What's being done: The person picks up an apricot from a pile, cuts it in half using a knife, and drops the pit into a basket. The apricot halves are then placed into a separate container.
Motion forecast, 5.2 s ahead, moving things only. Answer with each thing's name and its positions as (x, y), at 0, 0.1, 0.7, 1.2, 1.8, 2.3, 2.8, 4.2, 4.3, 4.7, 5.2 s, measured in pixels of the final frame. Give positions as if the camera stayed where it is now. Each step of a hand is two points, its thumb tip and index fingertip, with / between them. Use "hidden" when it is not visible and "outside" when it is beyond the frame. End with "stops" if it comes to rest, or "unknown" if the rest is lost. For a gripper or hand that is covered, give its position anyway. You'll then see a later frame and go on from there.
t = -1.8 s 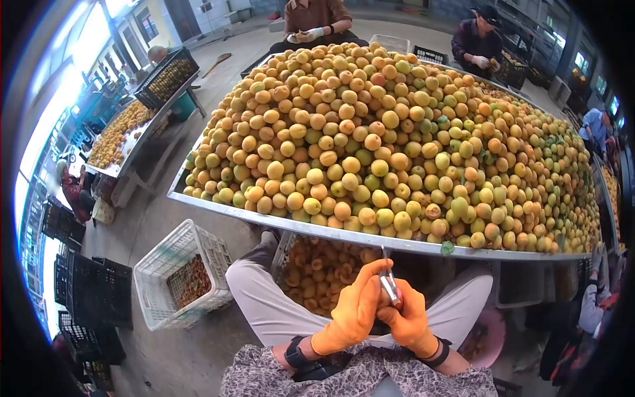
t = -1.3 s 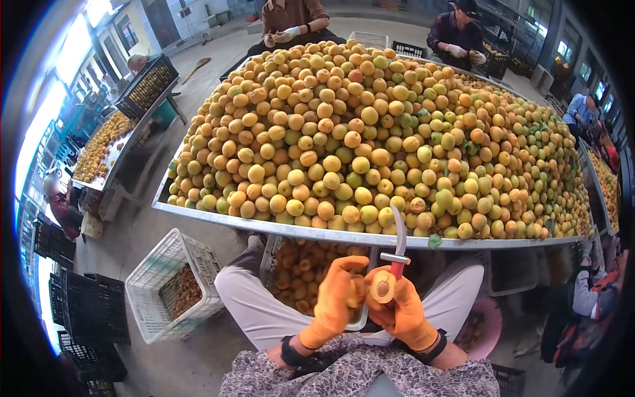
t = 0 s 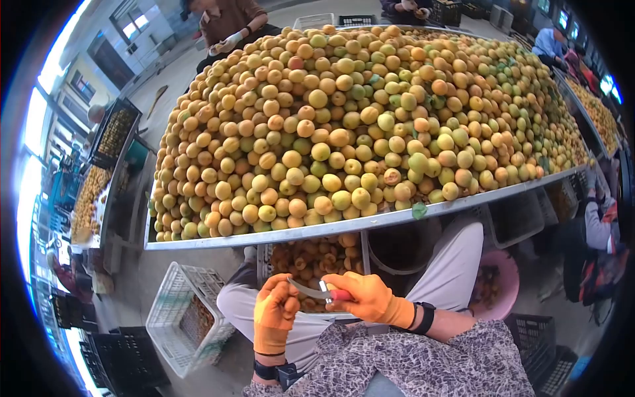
red-handled curved knife: (322, 292) (319, 289) (440, 233) (407, 239) (414, 205) (376, 234) (355, 273) (374, 270) (359, 279) (349, 277) (353, 286)
yellow apricot: hidden hidden hidden hidden (330, 135) (346, 237) (343, 272) (319, 256) (322, 259) (323, 267) (319, 288)
left hand: (285, 284)/(287, 278) (275, 286)/(279, 280) (379, 234)/(378, 218) (337, 151)/(334, 127) (340, 154)/(343, 128) (363, 247)/(352, 212) (364, 278)/(347, 256) (283, 257)/(326, 235) (283, 260)/(335, 241) (286, 258)/(343, 248) (328, 300)/(343, 267)
right hand: (331, 308)/(324, 279) (327, 303)/(322, 271) (426, 246)/(420, 231) (400, 256)/(399, 246) (406, 222)/(398, 218) (394, 255)/(382, 268) (367, 291)/(369, 298) (387, 287)/(380, 296) (377, 293)/(373, 300) (365, 293)/(368, 301) (360, 303)/(359, 304)

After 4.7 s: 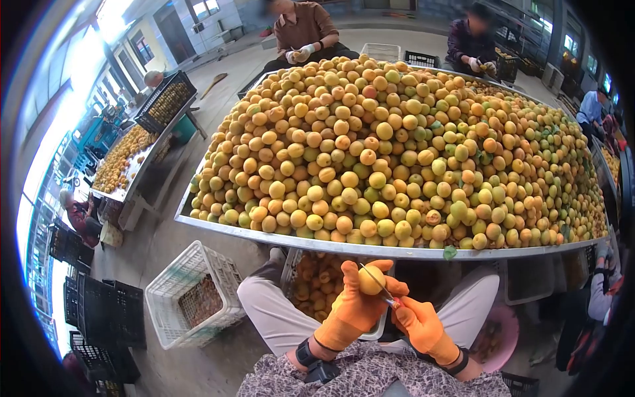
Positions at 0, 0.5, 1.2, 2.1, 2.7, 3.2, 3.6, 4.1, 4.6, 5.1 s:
red-handled curved knife: (387, 294) (387, 303) (395, 326) (406, 315) (443, 279) (375, 301) (399, 285) (390, 271) (362, 290) (365, 288)
yellow apricot: (370, 280) (370, 294) (376, 317) (384, 304) (361, 276) (371, 307) (383, 298) (327, 293) (342, 304) (361, 297)
left hand: (342, 264)/(389, 268) (380, 304)/(390, 282) (387, 343)/(390, 301) (397, 325)/(395, 289) (365, 280)/(374, 262) (382, 289)/(386, 293) (375, 294)/(380, 274) (305, 268)/(336, 283) (324, 279)/(351, 295) (349, 276)/(374, 291)
right hand: (400, 309)/(395, 319) (391, 317)/(386, 320) (389, 331)/(387, 330) (406, 320)/(404, 327) (416, 307)/(419, 287) (369, 321)/(375, 285) (377, 311)/(378, 287) (370, 304)/(376, 268) (346, 321)/(348, 289) (362, 304)/(371, 285)

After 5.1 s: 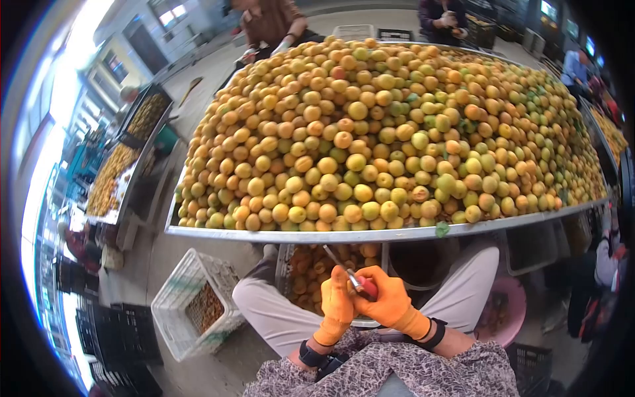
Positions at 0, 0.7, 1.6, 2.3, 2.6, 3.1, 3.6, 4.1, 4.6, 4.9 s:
red-handled curved knife: (352, 278) (444, 249) (451, 226) (372, 267) (365, 282) (368, 285) (379, 273) (428, 261) (393, 278) (391, 286)
blushed orange apricot: (343, 139) (343, 139) (343, 134) (359, 266) (356, 281) (361, 287) (365, 275) (361, 260) (375, 264) (375, 272)
left hand: (333, 268)/(363, 280) (398, 259)/(399, 266) (352, 133)/(342, 129) (377, 277)/(368, 244) (376, 289)/(363, 268) (374, 295)/(360, 276) (373, 278)/(364, 259) (365, 265)/(377, 248) (359, 268)/(380, 242) (357, 276)/(383, 253)
right hand: (351, 295)/(358, 275) (429, 258)/(434, 252) (457, 232)/(447, 244) (382, 284)/(378, 290) (375, 297)/(375, 301) (374, 296)/(374, 302) (392, 277)/(401, 303) (431, 275)/(427, 285) (404, 291)/(393, 311) (397, 301)/(392, 312)

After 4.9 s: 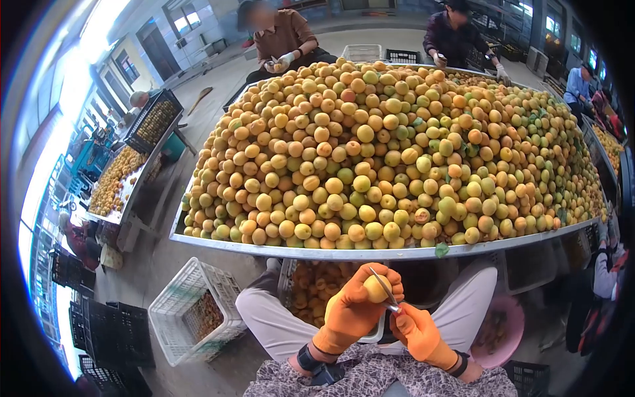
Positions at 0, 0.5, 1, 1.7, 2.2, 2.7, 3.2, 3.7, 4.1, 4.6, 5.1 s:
red-handled curved knife: (391, 302) (402, 311) (406, 319) (396, 312) (415, 286) (373, 304) (393, 259) (357, 283) (331, 297) (351, 306) (364, 299)
blushed orange apricot: (377, 288) (384, 298) (390, 311) (371, 303) (357, 283) (370, 310) (327, 304) (308, 307) (329, 306) (355, 311) hidden
left hand: (361, 291)/(385, 271) (373, 311)/(400, 276) (383, 330)/(407, 294) (375, 321)/(383, 286) (357, 293)/(370, 270) (375, 293)/(383, 280) (311, 283)/(344, 286) (293, 288)/(321, 306) (315, 286)/(340, 295) (354, 287)/(359, 305) (390, 301)/(378, 292)
right hand: (397, 315)/(391, 327) (404, 323)/(394, 330) (402, 324)/(386, 320) (403, 321)/(407, 324) (394, 315)/(397, 289) (363, 319)/(366, 289) (396, 285)/(360, 280) (341, 306)/(344, 284) (329, 318)/(326, 297) (362, 313)/(363, 302) (380, 302)/(381, 287)

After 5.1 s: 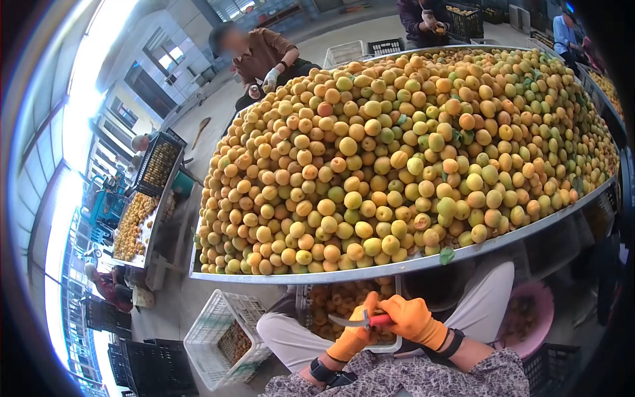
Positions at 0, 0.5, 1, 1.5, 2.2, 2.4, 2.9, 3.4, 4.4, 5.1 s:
red-handled curved knife: (364, 321) (442, 260) (444, 270) (366, 291) (350, 332) (353, 331) (364, 312) (362, 326) (372, 349) (374, 343)
pale yellow apricot: hidden hidden (298, 169) (342, 275) (330, 331) (327, 333) (337, 322) (328, 319) (337, 349) (347, 340)
left hand: (392, 319)/(380, 311) (317, 224)/(315, 212) (314, 178)/(311, 161) (332, 288)/(347, 251) (323, 343)/(340, 310) (323, 344)/(337, 311) (341, 333)/(348, 303) (319, 328)/(337, 294) (329, 365)/(358, 330) (349, 360)/(353, 324)
right hand: (381, 321)/(380, 307) (450, 273)/(450, 255) (449, 281)/(449, 271) (383, 308)/(373, 320) (360, 352)/(366, 355) (358, 352)/(364, 350) (382, 313)/(381, 347) (376, 342)/(379, 348) (373, 357)/(377, 354) (372, 354)/(383, 355)

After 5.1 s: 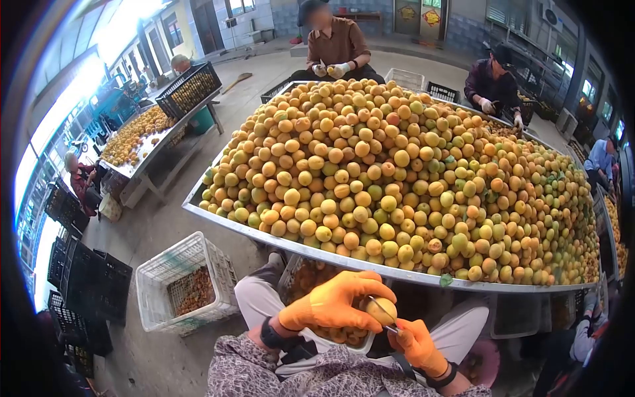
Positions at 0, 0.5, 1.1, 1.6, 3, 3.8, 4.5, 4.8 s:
red-handled curved knife: (392, 326) (390, 323) (375, 315) (423, 271) (336, 303) (452, 287) (460, 258) (436, 252)
pale yellow apricot: (380, 313) (373, 308) (370, 324) (388, 303) (337, 316) hidden hidden hidden
orange apricot: hidden hidden hidden hidden hidden hidden (404, 167) (408, 243)
left hand: (377, 333)/(389, 299) (377, 324)/(385, 296) (387, 321)/(392, 294) (373, 287)/(388, 280) (342, 297)/(356, 305) (351, 196)/(351, 185) (407, 172)/(404, 161) (413, 258)/(416, 232)
right hand: (396, 333)/(390, 341) (397, 330)/(395, 341) (374, 333)/(379, 300) (417, 299)/(391, 295) (347, 317)/(347, 300) (444, 298)/(444, 292) (459, 266)/(457, 267) (447, 264)/(427, 271)

